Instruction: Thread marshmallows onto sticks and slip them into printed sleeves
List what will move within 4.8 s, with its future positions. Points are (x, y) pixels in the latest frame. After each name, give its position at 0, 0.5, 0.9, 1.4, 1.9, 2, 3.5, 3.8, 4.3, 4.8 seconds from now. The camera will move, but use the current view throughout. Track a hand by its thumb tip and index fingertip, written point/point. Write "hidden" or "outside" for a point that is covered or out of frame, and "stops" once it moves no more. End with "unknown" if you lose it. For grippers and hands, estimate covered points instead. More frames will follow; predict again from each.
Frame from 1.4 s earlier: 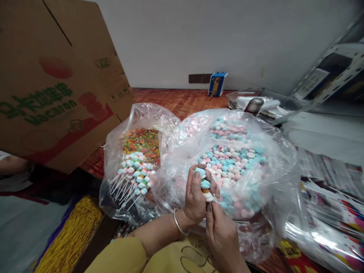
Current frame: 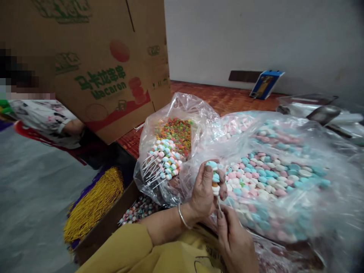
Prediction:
marshmallow and gummy skewer: (215, 179) (175, 155) (165, 148) hidden hidden hidden hidden hidden hidden hidden
white stick for marshmallow skewer: hidden hidden (254, 230) (249, 219) (253, 216) (254, 215) (275, 215) (275, 217) (280, 218) (275, 215)
left hand: (211, 167)/(219, 166) (177, 147)/(180, 143) (176, 152)/(176, 144) (243, 216)/(243, 210) (257, 215)/(264, 215) (258, 213)/(266, 214) (241, 174)/(245, 175) (247, 162)/(248, 159) (253, 168)/(253, 170) (249, 166)/(250, 168)
right hand: (218, 214)/(214, 206) (205, 213)/(200, 210) (276, 243)/(269, 240) (256, 231)/(252, 228) (262, 228)/(261, 229) (263, 228)/(262, 228) (277, 223)/(266, 214) (276, 221)/(262, 211) (282, 223)/(266, 212) (278, 220)/(263, 212)

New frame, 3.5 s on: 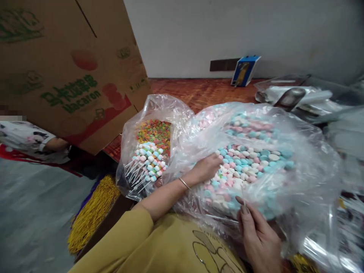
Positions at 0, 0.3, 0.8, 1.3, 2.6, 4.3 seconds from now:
white stick for marshmallow skewer: (243, 202) (243, 203) (249, 204) (244, 201) (233, 178) (226, 182)
blue and white marshmallow: hidden hidden hidden (226, 154) (231, 166) (225, 177)
left hand: (219, 166)/(222, 167) (222, 154)/(224, 151) (229, 160)/(229, 161) (226, 158)/(226, 160) (237, 171)/(229, 164) unknown
right hand: (242, 210)/(238, 201) (242, 207)/(234, 199) (248, 208)/(239, 199) (245, 206)/(236, 200) (237, 190)/(231, 177) (223, 182)/(223, 187)

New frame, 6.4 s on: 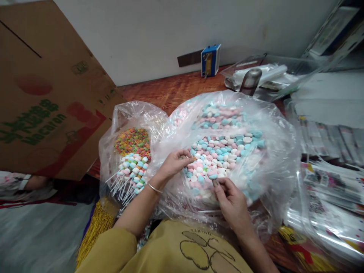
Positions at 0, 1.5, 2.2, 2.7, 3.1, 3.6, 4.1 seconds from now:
white stick for marshmallow skewer: (216, 182) (218, 189) (202, 190) (202, 191) (202, 190) stops
blue and white marshmallow: (213, 177) (217, 183) (198, 185) (198, 185) (198, 184) (199, 181) (199, 178)
green gummy ring: hidden (184, 174) (188, 172) (189, 172) (191, 173) (194, 173) (198, 171)
orange gummy ring: hidden (179, 182) (185, 180) (187, 180) (188, 181) (191, 185) hidden
left hand: (196, 159)/(191, 160) (170, 160)/(184, 159) (178, 159)/(195, 161) (182, 159)/(197, 164) (184, 160)/(198, 165) (186, 162)/(200, 161) (196, 166)/(202, 170)
right hand: (214, 182)/(212, 188) (214, 196)/(212, 189) (202, 195)/(202, 206) (203, 195)/(203, 206) (203, 194)/(203, 205) (203, 192)/(202, 199) (203, 192)/(201, 196)

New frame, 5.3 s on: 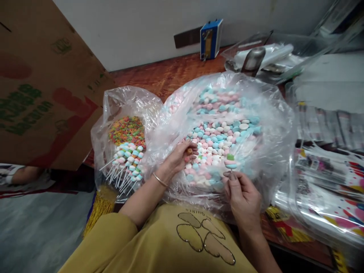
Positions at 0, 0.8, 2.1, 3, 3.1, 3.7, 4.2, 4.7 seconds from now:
white stick for marshmallow skewer: hidden (234, 172) (229, 170) (218, 172) (218, 172) (219, 171) (218, 169) (210, 169)
blue and white marshmallow: hidden (234, 167) (228, 165) (217, 165) (216, 165) (217, 165) (217, 163) (209, 164)
green gummy ring: hidden (234, 159) (227, 158) (216, 159) (216, 158) (216, 158) (216, 156) (207, 156)
pink and blue marshmallow: hidden hidden (212, 139) (213, 144) (213, 145) (213, 146) (214, 149) (206, 148)
left hand: (194, 138)/(196, 148) (202, 145)/(203, 146) (210, 144)/(215, 141) (215, 146)/(210, 143) (215, 146)/(210, 143) (216, 150)/(210, 144) (217, 153)/(212, 147) (211, 141)/(211, 143)

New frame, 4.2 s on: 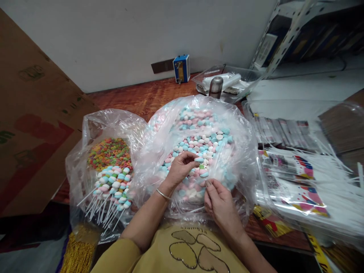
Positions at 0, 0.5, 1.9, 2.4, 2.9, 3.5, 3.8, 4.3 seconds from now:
white stick for marshmallow skewer: (205, 179) (199, 180) (211, 178) (197, 194) (192, 193) (198, 188) (197, 187) (193, 187)
blue and white marshmallow: (204, 173) (197, 175) (209, 174) (195, 190) (191, 188) (198, 188) (197, 187) (193, 186)
green gummy ring: (202, 167) (194, 168) (207, 168) (191, 184) (188, 183) (195, 183) (194, 182) (189, 182)
orange gummy ring: hidden hidden hidden hidden hidden (189, 174) (188, 172) (181, 173)
pink and blue marshmallow: (199, 160) (192, 161) (205, 162) (187, 179) (185, 179) (192, 179) (190, 176) (185, 177)
left hand: (202, 164)/(197, 159) (195, 153)/(196, 155) (175, 163)/(177, 161) (180, 172)/(182, 174) (181, 175)/(179, 175) (171, 171)/(173, 171) (172, 172)/(173, 175) (179, 173)/(179, 169)
right hand: (205, 182)/(202, 189) (199, 184)/(200, 195) (210, 185)/(209, 187) (199, 197)/(198, 203) (196, 197)/(196, 206) (199, 194)/(196, 197) (200, 192)/(195, 194) (197, 193)/(192, 193)

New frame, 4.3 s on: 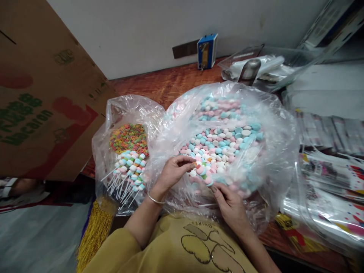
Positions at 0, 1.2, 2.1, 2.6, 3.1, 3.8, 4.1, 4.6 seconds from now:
white stick for marshmallow skewer: (209, 181) (204, 177) (213, 174) (224, 174) (224, 172) (224, 171) (222, 173) (221, 173)
blue and white marshmallow: (209, 180) (203, 175) (212, 172) (223, 171) (224, 171) (224, 170) (222, 172) (221, 172)
green gummy ring: (205, 176) (200, 168) (210, 166) (221, 165) (221, 165) (219, 165) (218, 168) (217, 168)
orange gummy ring: (197, 165) hidden (207, 156) (216, 154) (216, 155) (214, 157) (211, 159) (211, 160)
pink and blue marshmallow: (201, 171) (198, 163) (208, 161) (219, 160) (218, 160) (217, 161) (214, 163) (214, 164)
white marshmallow: hidden hidden hidden hidden hidden (196, 139) (190, 153) (190, 154)
left hand: (197, 165)/(196, 161) (193, 152)/(198, 156) (182, 146)/(188, 143) (190, 143)/(196, 145) (197, 145)/(198, 144) (200, 144)/(201, 139) (190, 158)/(194, 154) (190, 162)/(193, 160)
right hand: (213, 188)/(207, 187) (210, 194)/(206, 183) (215, 183)/(212, 190) (225, 182)/(222, 191) (227, 183)/(221, 188) (228, 183)/(223, 188) (226, 183)/(221, 189) (225, 184)/(223, 191)

